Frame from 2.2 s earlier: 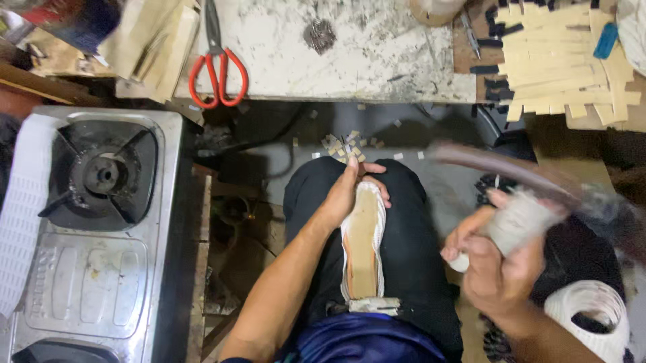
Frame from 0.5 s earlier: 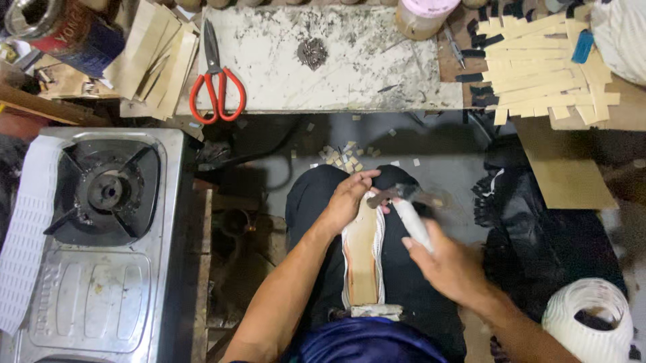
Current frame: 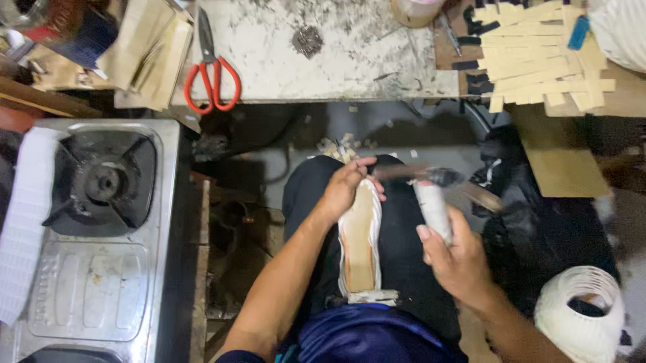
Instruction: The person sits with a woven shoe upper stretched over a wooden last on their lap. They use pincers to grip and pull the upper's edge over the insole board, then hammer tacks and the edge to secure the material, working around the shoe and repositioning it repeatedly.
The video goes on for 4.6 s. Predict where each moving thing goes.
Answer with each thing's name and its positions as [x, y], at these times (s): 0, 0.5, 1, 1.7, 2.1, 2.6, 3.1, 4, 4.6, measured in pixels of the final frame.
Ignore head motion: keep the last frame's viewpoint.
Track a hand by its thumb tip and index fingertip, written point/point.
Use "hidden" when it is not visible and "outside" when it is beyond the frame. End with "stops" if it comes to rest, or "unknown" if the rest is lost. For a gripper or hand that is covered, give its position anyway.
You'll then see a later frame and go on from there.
white woven shoe on a wooden last: [359, 240] [359, 242] [342, 256] [346, 261] [344, 260] [342, 244] [334, 233] [364, 270] [375, 270]
hammer with white-wrapped handle: [432, 207] [397, 210] [403, 244] [420, 90] [425, 99] stops
pincers with white-wrapped handles: [365, 297] [365, 297] [365, 297] [365, 297] [365, 297] [369, 299] [426, 319] stops
left hand: [368, 163]/[384, 151] [360, 148]/[387, 152] [314, 196]/[342, 206] [352, 219]/[352, 211] [316, 205]/[344, 204] [303, 188]/[330, 183] [262, 170]/[296, 158] [311, 186]/[338, 188] [381, 284]/[379, 225]
right hand: [420, 228]/[428, 208] [397, 235]/[411, 223] [394, 268]/[389, 249] [414, 119]/[423, 74] [402, 158]/[400, 129] [385, 309]/[383, 297] [426, 284]/[419, 261] [395, 334]/[396, 316] [379, 272]/[388, 213]

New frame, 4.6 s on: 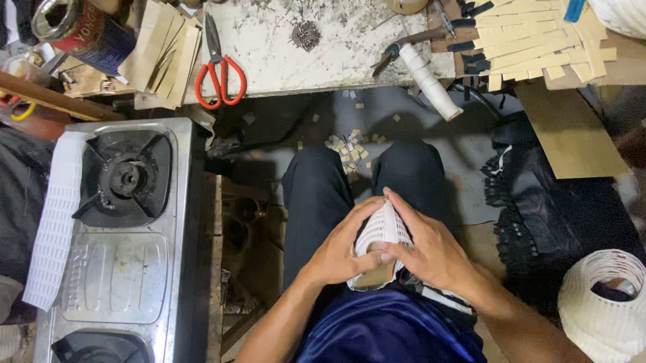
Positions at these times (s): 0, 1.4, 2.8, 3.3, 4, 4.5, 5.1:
white woven shoe on a wooden last: [378, 245] [356, 184] [363, 185] [364, 183] [365, 178] [356, 178] [352, 179]
pincers with white-wrapped handles: [436, 295] [365, 233] [379, 206] [395, 195] [388, 194] [364, 204] [365, 215]
left hand: [385, 258]/[380, 200] [334, 213]/[333, 177] [363, 191]/[368, 166] [375, 181]/[369, 158] [364, 189]/[366, 153] [334, 210]/[331, 170] [335, 209]/[332, 169]
right hand: [382, 246]/[390, 189] [362, 238]/[350, 223] [388, 221]/[384, 199] [405, 206]/[406, 193] [391, 200]/[402, 205] [371, 212]/[376, 203] [361, 216]/[367, 206]

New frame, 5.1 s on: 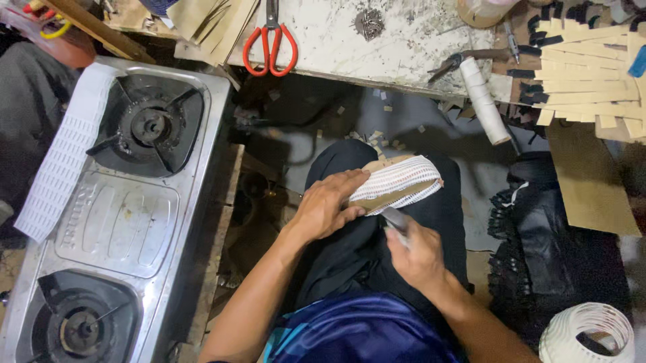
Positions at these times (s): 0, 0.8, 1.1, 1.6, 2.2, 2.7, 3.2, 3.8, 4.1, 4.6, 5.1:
white woven shoe on a wooden last: [384, 188] [384, 187] [383, 187] [415, 165] [390, 188] [387, 197] [393, 193] [396, 189] [399, 193] [383, 196] [385, 195]
pincers with white-wrapped handles: [399, 228] [412, 211] [420, 215] [431, 248] [381, 231] [384, 239] [389, 240] [407, 232] [367, 250] stops
left hand: [359, 212]/[366, 172] [360, 214]/[368, 175] [368, 202]/[375, 170] [411, 153]/[406, 110] [354, 214]/[366, 186] [351, 228]/[364, 202] [376, 211]/[387, 184] [374, 203]/[384, 181] [371, 209]/[383, 187] [342, 230]/[358, 200] [338, 225]/[358, 197]
right hand: [386, 226]/[394, 218] [406, 218]/[414, 221] [411, 222]/[417, 228] [426, 250]/[420, 265] [381, 241]/[379, 225] [385, 254]/[390, 223] [381, 245]/[382, 227] [398, 242]/[395, 230] [365, 249]/[352, 240] [365, 247]/[352, 238] [362, 252]/[350, 243]

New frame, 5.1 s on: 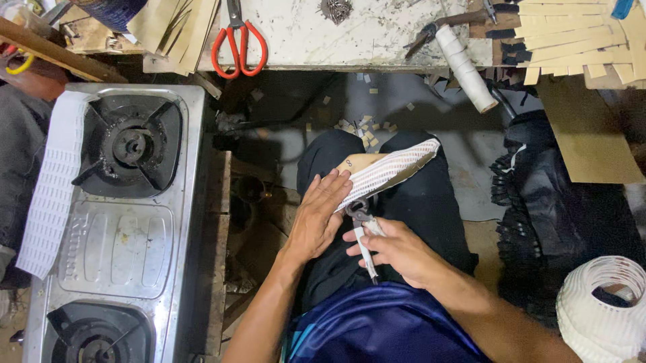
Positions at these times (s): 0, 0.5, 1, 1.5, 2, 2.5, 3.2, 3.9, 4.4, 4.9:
pincers with white-wrapped handles: [366, 231] [375, 228] [412, 154] [405, 68] [382, 218] [379, 218] [411, 214] [407, 223] [413, 217] [408, 206]
left hand: [335, 214]/[350, 183] [339, 212]/[351, 182] [338, 211]/[354, 180] [344, 209]/[350, 178] [347, 213]/[359, 184] [351, 215]/[360, 186] [366, 206]/[381, 174] [371, 209]/[384, 180] [367, 213]/[380, 181] [380, 196]/[388, 163]
right hand: [363, 238]/[350, 230] [367, 230]/[359, 223] [419, 166]/[409, 149] [408, 88]/[406, 74] [386, 231]/[379, 208] [382, 235]/[383, 206] [407, 222]/[399, 207] [404, 230]/[398, 219] [412, 228]/[409, 200] [416, 223]/[418, 196]

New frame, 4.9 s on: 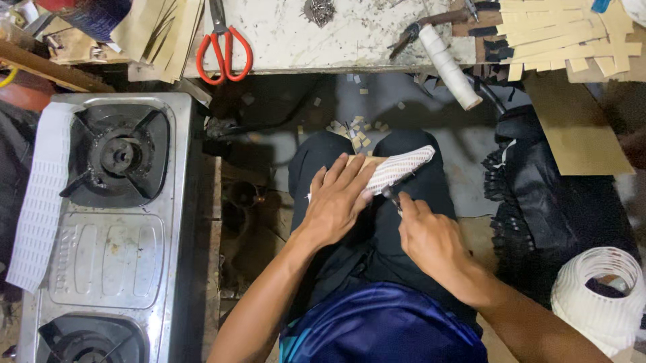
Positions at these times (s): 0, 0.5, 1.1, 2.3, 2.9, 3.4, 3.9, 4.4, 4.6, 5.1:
white woven shoe on a wooden last: [376, 175] [382, 178] [384, 176] [389, 173] [365, 166] [367, 164] [372, 176] [374, 178] [370, 180] [374, 185]
pincers with white-wrapped handles: [398, 206] [401, 215] [411, 207] [407, 187] [400, 173] [380, 195] [454, 196] [449, 179] [451, 182] [451, 189]
left hand: [368, 197]/[376, 164] [374, 200]/[390, 166] [380, 195]/[391, 162] [381, 182]/[394, 140] [327, 192]/[325, 166] [327, 188]/[328, 163] [333, 205]/[336, 176] [334, 208]/[336, 181] [326, 205]/[329, 179] [336, 221]/[340, 190]
right hand: [406, 223]/[407, 196] [402, 223]/[388, 205] [414, 218]/[415, 201] [406, 193]/[411, 190] [395, 183]/[401, 176] [370, 199]/[379, 198] [452, 198]/[446, 191] [455, 193]/[438, 162] [453, 195]/[439, 166] [457, 202]/[440, 172]

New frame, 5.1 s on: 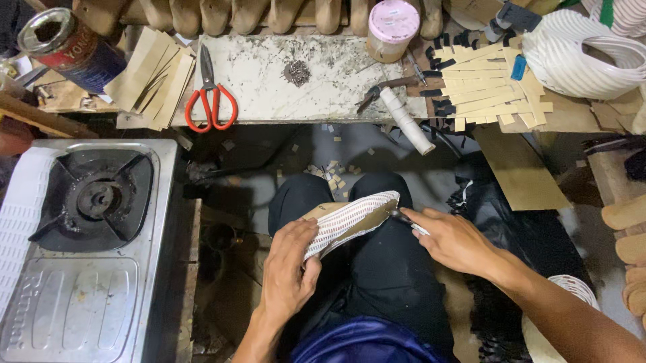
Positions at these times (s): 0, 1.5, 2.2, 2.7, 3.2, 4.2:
white woven shoe on a wooden last: [345, 222] [351, 269] [386, 274] [380, 270] stops
pincers with white-wrapped handles: [414, 225] [354, 130] [420, 244] [418, 258] [412, 263] [386, 260]
left hand: [312, 257]/[315, 227] [345, 239]/[349, 211] [391, 247]/[393, 208] [381, 215]/[393, 214] [389, 222]/[396, 224] [383, 227]/[390, 227]
right hand: [420, 236]/[403, 210] [348, 141]/[353, 144] [417, 258]/[416, 264] [416, 269]/[418, 265] [410, 271]/[407, 261] [387, 269]/[396, 268]

